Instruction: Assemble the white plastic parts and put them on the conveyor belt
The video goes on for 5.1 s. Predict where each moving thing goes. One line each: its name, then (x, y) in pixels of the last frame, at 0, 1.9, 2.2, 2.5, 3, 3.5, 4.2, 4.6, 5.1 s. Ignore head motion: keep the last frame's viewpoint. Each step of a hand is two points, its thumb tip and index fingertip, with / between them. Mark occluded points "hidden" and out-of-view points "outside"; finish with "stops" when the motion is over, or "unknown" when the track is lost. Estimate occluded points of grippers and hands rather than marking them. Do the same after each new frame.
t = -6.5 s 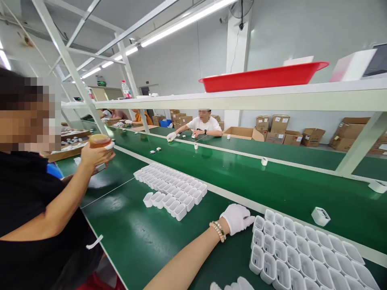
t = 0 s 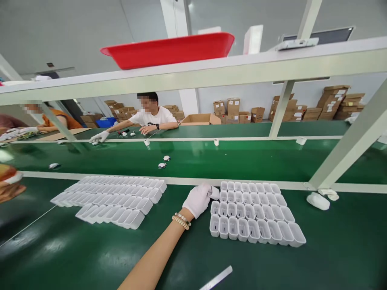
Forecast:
white plastic case shell: (215, 193) (216, 194) (214, 192) (211, 190) (209, 187) (216, 177) (227, 199) stops
white insert with circuit board: (167, 159) (167, 159) (167, 159) (167, 159) (204, 156) (240, 162) (244, 200) (242, 200) (241, 203)
left hand: (211, 194)/(212, 194) (215, 196)/(211, 187) (215, 193)/(210, 184) (216, 197)/(215, 184) (214, 196)/(213, 187) (219, 186)/(221, 170) (219, 203)/(234, 186) (212, 201)/(231, 188) (215, 202)/(229, 196)

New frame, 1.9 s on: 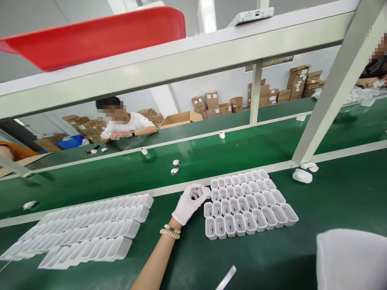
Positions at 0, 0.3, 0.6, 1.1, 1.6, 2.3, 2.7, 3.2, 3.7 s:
white plastic case shell: (206, 193) (204, 192) (200, 190) (198, 188) (199, 178) (212, 201) stops
white insert with circuit board: (176, 163) (176, 163) (176, 163) (186, 156) (215, 156) (229, 198) (227, 198) (227, 201) (224, 195)
left hand: (206, 194)/(201, 187) (206, 192)/(200, 184) (208, 196)/(204, 183) (206, 195)/(204, 186) (205, 185)/(205, 168) (208, 204)/(221, 182) (201, 205)/(218, 185) (204, 205)/(218, 193) (206, 204)/(215, 186)

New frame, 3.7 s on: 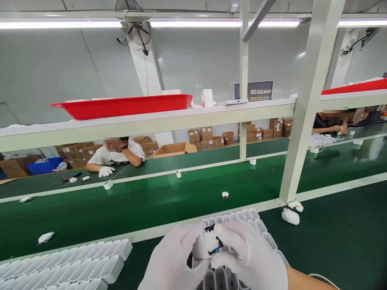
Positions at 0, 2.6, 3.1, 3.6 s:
white plastic case shell: (201, 246) (242, 186) (303, 185) (303, 185)
white insert with circuit board: (226, 195) hidden (221, 256) (217, 260)
right hand: (211, 255)/(215, 249) (233, 182)/(238, 178) (222, 276)/(211, 242) (217, 277)/(215, 279)

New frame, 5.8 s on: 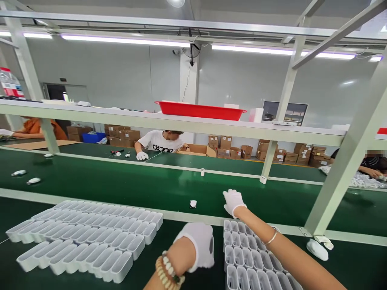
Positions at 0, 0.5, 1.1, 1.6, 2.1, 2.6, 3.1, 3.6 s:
white plastic case shell: hidden (173, 203) (208, 235) (211, 245) (212, 243) (213, 245) (213, 249) (212, 244)
white insert with circuit board: (193, 204) (211, 209) (274, 228) (269, 236) (267, 235) (265, 237) (281, 239) (282, 233)

